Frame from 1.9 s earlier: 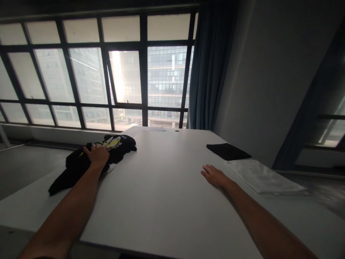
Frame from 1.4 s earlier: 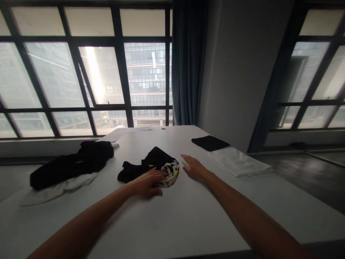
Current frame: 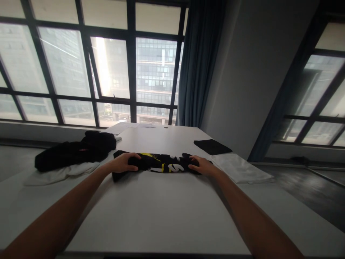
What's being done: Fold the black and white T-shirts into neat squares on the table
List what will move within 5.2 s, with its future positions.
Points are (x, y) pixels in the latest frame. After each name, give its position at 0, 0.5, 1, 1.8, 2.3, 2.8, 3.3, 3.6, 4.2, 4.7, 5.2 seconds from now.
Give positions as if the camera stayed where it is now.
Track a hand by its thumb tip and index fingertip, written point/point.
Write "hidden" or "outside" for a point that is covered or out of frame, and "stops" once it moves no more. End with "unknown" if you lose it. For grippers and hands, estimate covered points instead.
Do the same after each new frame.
black T-shirt with yellow and white print: (159, 163) (159, 163) (157, 163) (164, 169) (160, 174) (159, 174) (158, 171) (161, 158) (161, 152) (165, 161) (164, 161)
left hand: (137, 166)/(140, 159) (131, 147)/(130, 142) (124, 148)/(124, 138) (133, 175)/(134, 161) (131, 159)/(126, 168) (134, 137)/(130, 139) (139, 156)/(138, 153) (145, 148)/(142, 143) (136, 154)/(135, 151) (134, 162)/(133, 169) (119, 173)/(125, 164)
right hand: (189, 167)/(189, 162) (197, 161)/(199, 158) (198, 163)/(206, 168) (199, 173)/(203, 167) (203, 168)/(203, 164) (201, 149)/(199, 149) (182, 162)/(187, 156) (181, 152)/(185, 149) (193, 163)/(192, 160) (201, 170)/(207, 174) (207, 171)/(203, 167)

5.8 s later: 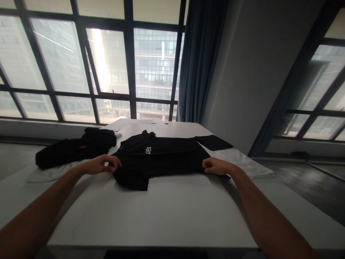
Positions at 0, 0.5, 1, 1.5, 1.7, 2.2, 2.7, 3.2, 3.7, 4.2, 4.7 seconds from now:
black T-shirt with yellow and white print: (163, 156) (163, 157) (162, 154) (163, 155) (162, 155) (162, 157) (162, 169) (162, 169) (162, 168) (161, 164) (161, 162)
left hand: (118, 171)/(116, 172) (121, 153)/(119, 155) (122, 160)/(121, 156) (120, 163)/(119, 157) (117, 166)/(119, 157) (120, 167)/(120, 159) (109, 181)/(120, 166) (125, 164)/(119, 165) (127, 158)/(126, 156) (136, 167)/(138, 159) (135, 167)/(136, 158)
right hand: (205, 172)/(205, 171) (201, 155)/(201, 156) (206, 161)/(205, 158) (207, 159)/(213, 156) (211, 164)/(211, 159) (209, 162)/(208, 156) (218, 172)/(213, 163) (210, 165)/(210, 165) (207, 161)/(205, 159) (196, 166)/(194, 161) (200, 170)/(197, 160)

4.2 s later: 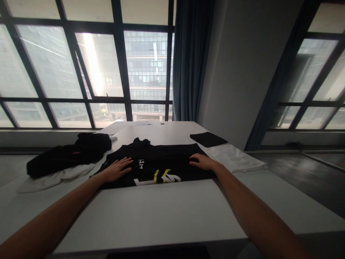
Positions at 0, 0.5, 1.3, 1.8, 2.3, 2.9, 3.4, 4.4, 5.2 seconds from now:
black T-shirt with yellow and white print: (156, 165) (156, 163) (157, 168) (158, 167) (159, 165) (158, 164) (161, 169) (161, 160) (162, 158)
left hand: (131, 170)/(133, 162) (130, 170)/(131, 161) (128, 166)/(128, 165) (133, 151)/(132, 152) (129, 167)/(127, 160) (133, 157)/(128, 157) (140, 144)/(144, 138) (123, 160)/(129, 156) (138, 166)/(140, 160)
right hand: (191, 164)/(189, 159) (194, 168)/(192, 158) (193, 169)/(194, 168) (193, 164)/(192, 163) (191, 167)/(190, 159) (188, 157)/(190, 156) (187, 151)/(186, 147) (203, 149)/(199, 148) (188, 155)/(187, 151)

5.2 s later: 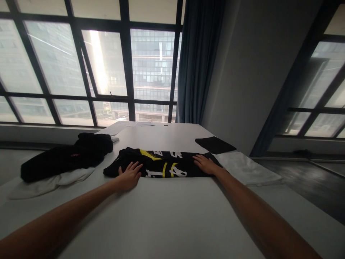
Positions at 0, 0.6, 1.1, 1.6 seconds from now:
left hand: (140, 172)/(142, 165) (135, 151)/(135, 146) (159, 150)/(156, 144) (145, 147)/(145, 141)
right hand: (195, 162)/(193, 158) (183, 166)/(182, 163) (187, 166)/(186, 161) (175, 171)/(173, 167)

